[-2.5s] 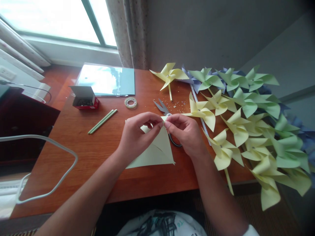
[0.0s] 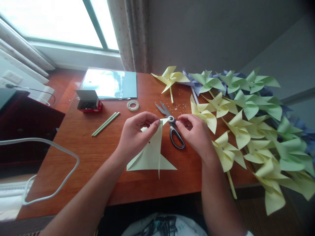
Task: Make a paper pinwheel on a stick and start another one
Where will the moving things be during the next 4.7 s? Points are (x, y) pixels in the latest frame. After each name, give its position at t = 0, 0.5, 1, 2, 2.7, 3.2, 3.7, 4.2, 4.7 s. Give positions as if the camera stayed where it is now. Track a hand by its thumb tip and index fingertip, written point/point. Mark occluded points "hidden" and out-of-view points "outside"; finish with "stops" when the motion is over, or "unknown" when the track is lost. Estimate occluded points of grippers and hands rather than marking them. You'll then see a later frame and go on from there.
black and white scissors: (171, 120) (172, 118) (169, 123) (169, 125) (169, 125) (169, 126) (169, 126) (172, 122) (175, 113)
left hand: (163, 123)/(160, 124) (159, 119)/(156, 120) (160, 120)/(157, 122) (159, 122)/(159, 120) (160, 122)/(159, 121) (159, 122)/(159, 121) (159, 122)/(160, 121) (161, 123)/(159, 123) (159, 119)/(155, 119)
right hand: (177, 123)/(177, 121) (178, 131)/(180, 119) (168, 141)/(171, 121) (169, 144)/(172, 123) (169, 143)/(172, 123) (169, 143)/(172, 123) (170, 143)/(171, 123) (171, 139)/(173, 123) (177, 132)/(178, 119)

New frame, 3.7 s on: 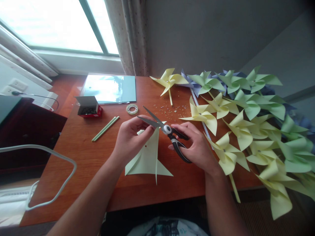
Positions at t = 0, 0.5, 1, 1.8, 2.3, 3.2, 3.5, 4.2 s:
black and white scissors: (167, 130) (170, 126) (173, 117) (168, 122) (167, 124) (165, 125) stops
right hand: (169, 146)/(170, 126) (170, 143)/(172, 126) (176, 135)/(177, 122) (175, 135)/(176, 124) (176, 139)/(176, 126) (160, 127)/(158, 128) (161, 128)/(160, 129) (161, 130)/(161, 131)

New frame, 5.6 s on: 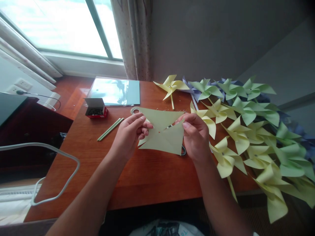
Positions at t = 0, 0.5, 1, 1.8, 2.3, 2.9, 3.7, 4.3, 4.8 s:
pale green paper square with diagonal cuts: (159, 132) (155, 131) (156, 149) (154, 148) stops
left hand: (149, 117)/(146, 119) (147, 117)/(145, 119) (161, 134)/(160, 136) (166, 131)/(165, 134) (164, 132)/(164, 135) (164, 132)/(163, 136) (164, 129)/(162, 133) (165, 130)/(163, 134) (166, 132)/(164, 134)
right hand: (182, 123)/(183, 123) (187, 115)/(184, 123) (168, 126)/(168, 121) (166, 129)/(164, 131) (166, 129)/(163, 125) (166, 129)/(164, 131) (165, 130)/(161, 131) (165, 128)/(164, 129) (164, 128)/(164, 130)

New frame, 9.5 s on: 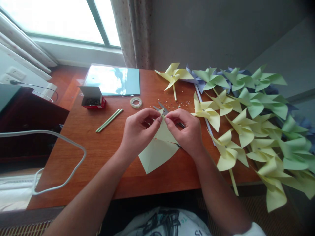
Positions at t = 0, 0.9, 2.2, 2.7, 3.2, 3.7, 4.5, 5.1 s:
pale green paper square with diagonal cuts: (157, 139) (157, 138) (155, 139) (153, 139) (154, 139) (152, 138) stops
black and white scissors: (169, 117) (169, 117) (169, 117) (169, 117) (172, 119) (174, 123) stops
right hand: (167, 119)/(165, 121) (166, 122)/(158, 118) (167, 119)/(166, 120) (182, 122)/(180, 115) (179, 132)/(181, 120) (172, 139)/(176, 120) (172, 140)/(176, 121) (172, 140)/(175, 123)

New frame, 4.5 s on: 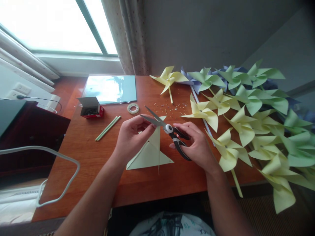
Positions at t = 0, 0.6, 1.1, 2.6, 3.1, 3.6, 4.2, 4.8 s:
black and white scissors: (169, 129) (169, 129) (182, 119) (171, 122) (166, 122) stops
left hand: (158, 125)/(159, 124) (159, 126)/(159, 125) (159, 124)/(158, 122) (160, 128)/(155, 130) (161, 127)/(157, 125) (160, 128)/(160, 126) (163, 127)/(158, 128) (156, 121)/(155, 127)
right hand: (170, 144)/(172, 125) (170, 144)/(171, 126) (178, 134)/(179, 123) (179, 134)/(181, 121) (159, 126)/(158, 123) (161, 128)/(160, 125) stops

